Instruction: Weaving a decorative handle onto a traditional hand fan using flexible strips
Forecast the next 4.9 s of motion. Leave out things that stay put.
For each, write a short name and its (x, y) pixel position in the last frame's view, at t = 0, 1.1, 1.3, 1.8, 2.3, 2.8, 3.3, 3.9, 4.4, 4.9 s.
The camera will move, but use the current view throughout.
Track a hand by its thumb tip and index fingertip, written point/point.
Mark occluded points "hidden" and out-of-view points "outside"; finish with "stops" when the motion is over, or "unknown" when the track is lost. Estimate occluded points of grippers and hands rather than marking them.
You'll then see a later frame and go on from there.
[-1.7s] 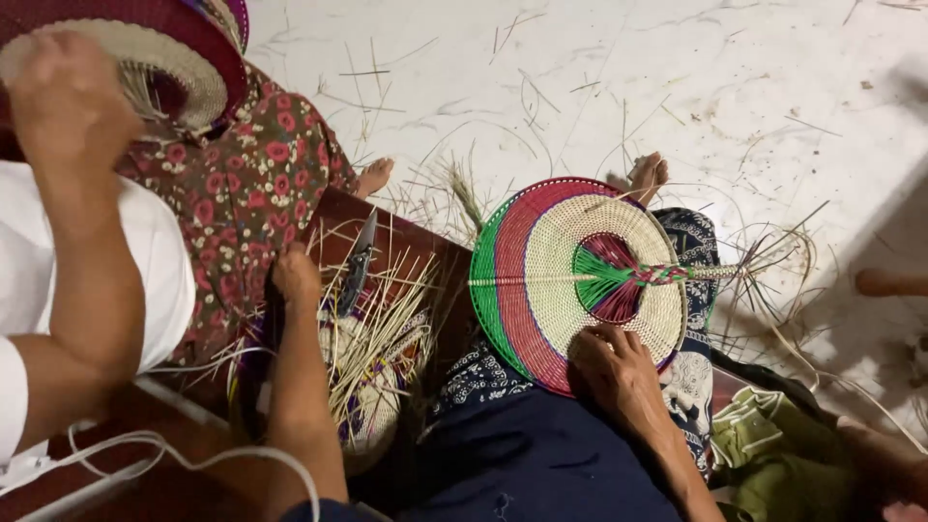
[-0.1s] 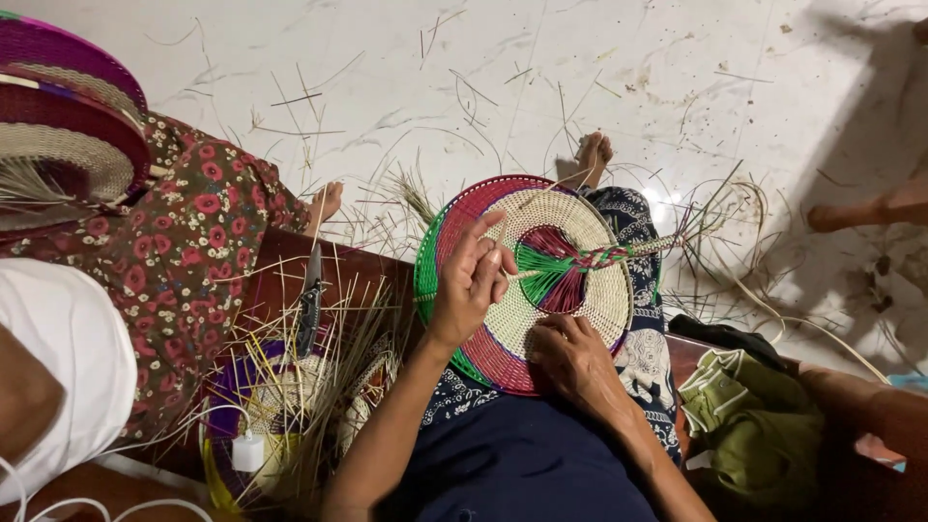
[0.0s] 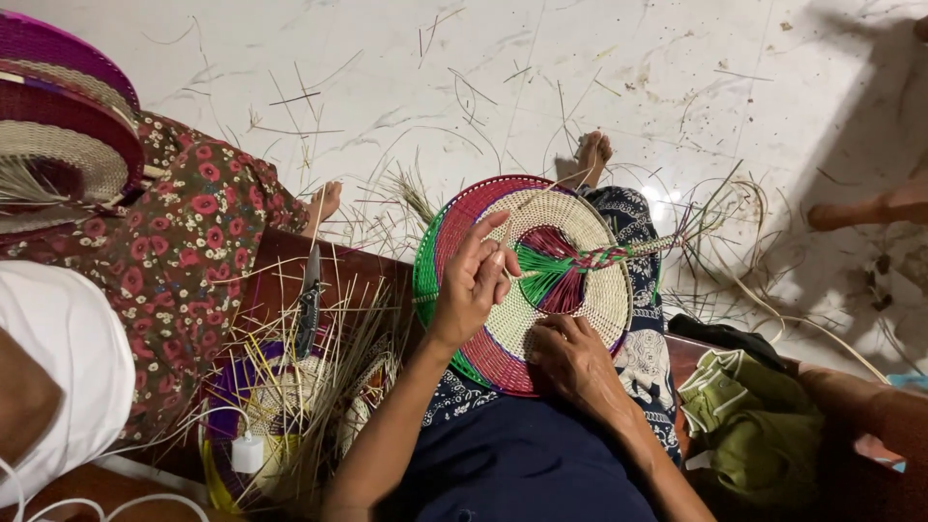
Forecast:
round woven fan in green, red and cream: (531, 281) (531, 281) (531, 281) (536, 289) (664, 287) (679, 374) (724, 422) (730, 419) (729, 430) (710, 431)
thin weaving needle tool: (510, 271) (546, 286) (545, 294) (641, 300) hidden hidden hidden (812, 390) (813, 398) (780, 419)
left hand: (499, 253)/(504, 213) (548, 284)/(561, 248) (548, 270)/(565, 251) (444, 233)/(441, 234) (504, 301)/(515, 277) (469, 284)/(413, 191) (792, 240)/(905, 137) (795, 251)/(893, 187) (772, 246)/(798, 193) (750, 244)/(780, 202)
right hand: (531, 357)/(529, 332) (532, 313)/(522, 319) (537, 309)/(528, 290) (632, 306)/(635, 305) (822, 293)/(830, 255) (861, 401)/(847, 355) (819, 429)/(834, 393) (816, 435)/(833, 393) (808, 430)/(830, 390) (770, 433)/(801, 395)

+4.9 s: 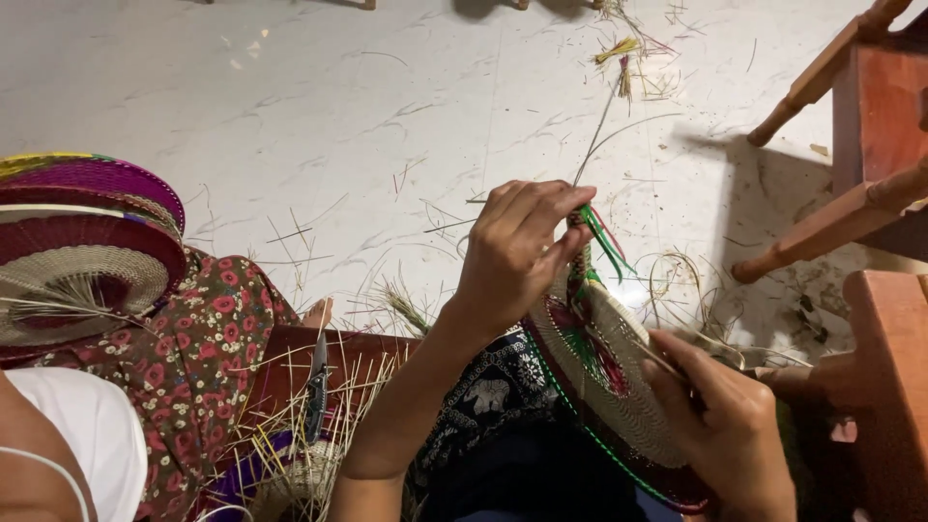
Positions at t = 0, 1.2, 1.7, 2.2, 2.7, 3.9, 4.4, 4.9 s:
round woven fan in green, red and cream: (613, 380) (601, 373) (601, 373) (599, 371) (588, 357) (568, 357) stops
thin weaving needle tool: (657, 360) (646, 359) (644, 360) (645, 357) hidden (601, 365) (595, 365) (590, 364)
left hand: (587, 228)/(588, 194) (576, 242)/(565, 215) (575, 243)/(562, 216) (577, 239)/(584, 218) (588, 297)/(567, 269) (515, 242)/(514, 215) (508, 251)/(509, 230) (506, 255)/(505, 229)
right hand: (655, 374)/(662, 336) (638, 377)/(646, 337) (637, 377)/(643, 338) (635, 370)/(642, 331) (612, 404)/(620, 374) (591, 378)/(592, 337) (594, 380)/(593, 340) (585, 380)/(584, 338)

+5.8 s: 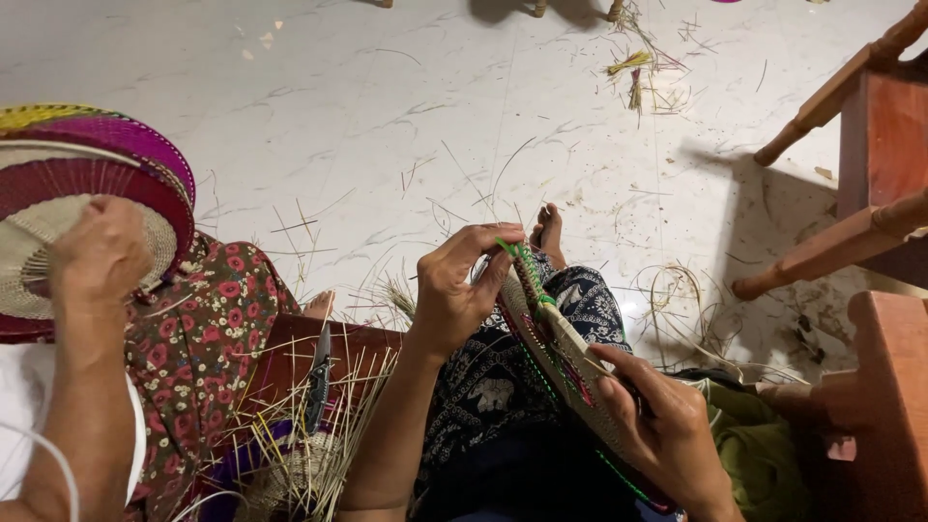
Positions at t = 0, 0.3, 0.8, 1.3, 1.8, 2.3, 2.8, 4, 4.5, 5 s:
round woven fan in green, red and cream: (574, 368) (566, 363) (560, 378) (533, 375) (523, 374) (519, 371) (518, 372) (507, 375) (514, 383) (506, 383)
thin weaving needle tool: (600, 370) hidden hidden hidden hidden hidden hidden (454, 271) (450, 276) (445, 281)
left hand: (515, 254)/(521, 237) (505, 247)/(508, 227) (482, 240)/(492, 228) (454, 263)/(457, 250) (453, 265)/(451, 251) (443, 265)/(444, 255) (441, 260)/(440, 249) (444, 273)/(427, 275) (457, 292)/(446, 291) (449, 289)/(440, 295)
right hand: (602, 383)/(596, 349) (605, 367)/(589, 348) (551, 276)/(537, 260) (491, 284)/(473, 264) (493, 278)/(467, 261) (474, 270)/(466, 263) (469, 270)/(460, 263) (463, 277)/(454, 269) (448, 290)/(443, 278) (448, 292)/(445, 284)

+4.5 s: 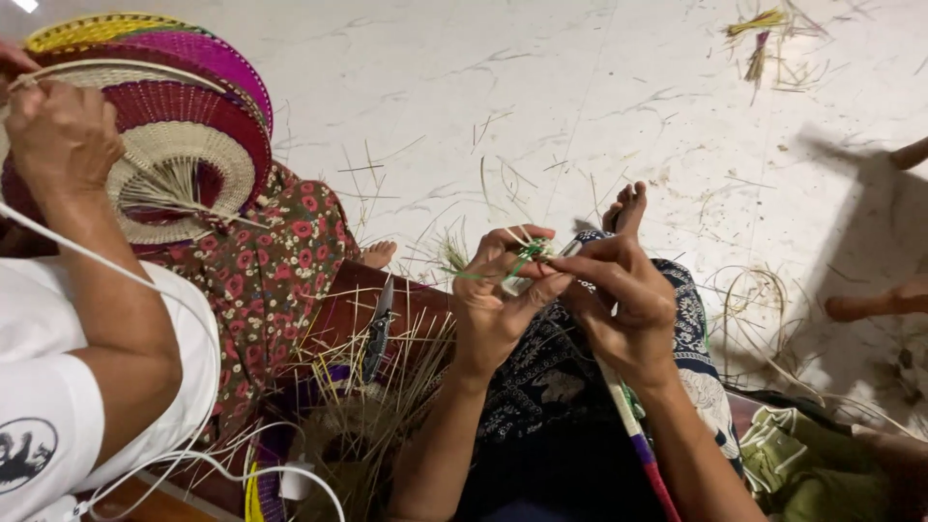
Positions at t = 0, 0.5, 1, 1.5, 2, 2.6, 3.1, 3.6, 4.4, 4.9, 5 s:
thin weaving needle tool: (558, 262) (551, 267) (550, 268) (554, 268) (561, 273) (569, 280) (570, 286) (570, 284) (570, 282) (562, 261) (557, 260)
left hand: (564, 281)/(552, 278) (559, 277)/(545, 282) (544, 274)/(532, 272) (538, 263)/(532, 259) (534, 260)/(527, 258) (531, 259)/(526, 254) (528, 252)/(521, 256) (521, 249)/(518, 254) (537, 257)/(528, 255) stops
right hand: (553, 277)/(552, 263) (552, 278)/(551, 270) (547, 278)/(545, 272) (559, 272)/(552, 261) (564, 260)/(555, 258) (546, 279)/(550, 266) (541, 278)/(547, 266) (544, 277)/(548, 264) (543, 278)/(548, 264) (553, 258)/(553, 256) (560, 271)/(560, 274)

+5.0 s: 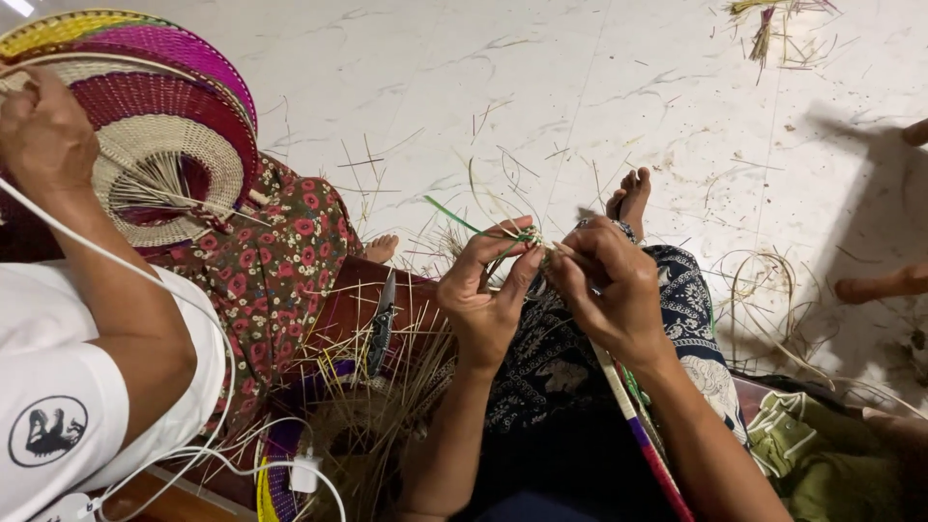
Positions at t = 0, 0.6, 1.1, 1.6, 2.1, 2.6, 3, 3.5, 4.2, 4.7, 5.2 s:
thin weaving needle tool: (555, 251) (569, 266) (563, 263) (556, 261) (544, 260) (559, 275) (559, 269) hidden hidden hidden hidden
left hand: (540, 250)/(530, 245) (540, 253)/(525, 252) (545, 254)/(529, 251) (533, 260)/(521, 257) (510, 255)/(510, 248) (530, 267)/(515, 267) (504, 253)/(501, 251) (507, 258)/(501, 256) (524, 260)/(511, 254) (523, 263)/(509, 258) (524, 267)/(510, 268)
right hand: (559, 263)/(559, 265) (581, 272)/(565, 258) (577, 275)/(561, 264) (562, 270)/(552, 261) (548, 267)/(546, 257) (538, 278)/(535, 263) (541, 264)/(533, 263) (543, 271)/(542, 269) (550, 284)/(556, 285) (576, 265)/(552, 259) (561, 281)/(543, 272)

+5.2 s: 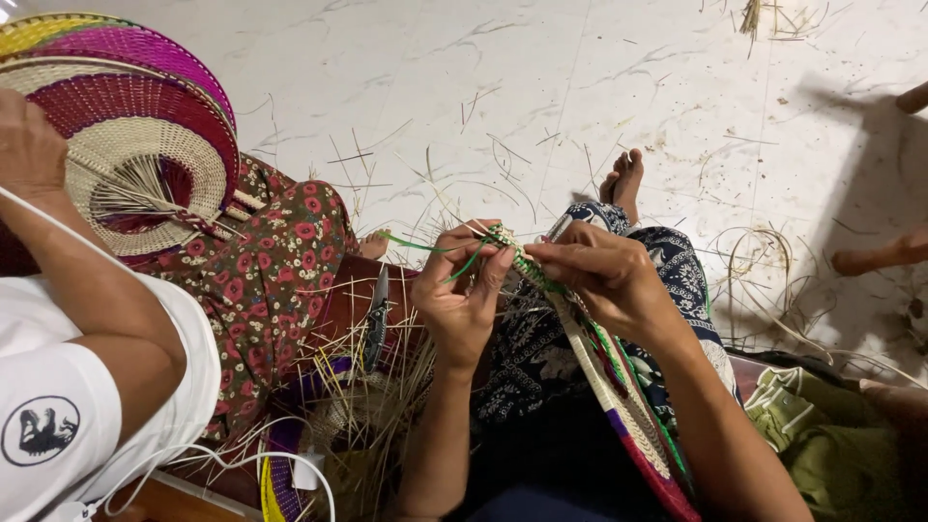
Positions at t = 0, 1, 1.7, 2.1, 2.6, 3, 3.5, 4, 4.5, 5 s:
left hand: (509, 253)/(495, 255) (497, 255)/(483, 253) (493, 261)/(476, 263) (466, 263)/(474, 270) (507, 264)/(501, 271) (505, 262)/(499, 267) (498, 255)/(497, 262) (517, 260)/(503, 260) (517, 262)/(510, 265) (527, 267)/(512, 264)
right hand: (546, 265)/(528, 258) (523, 262)/(525, 258) (514, 266)/(515, 263) (513, 262)/(510, 260) stops

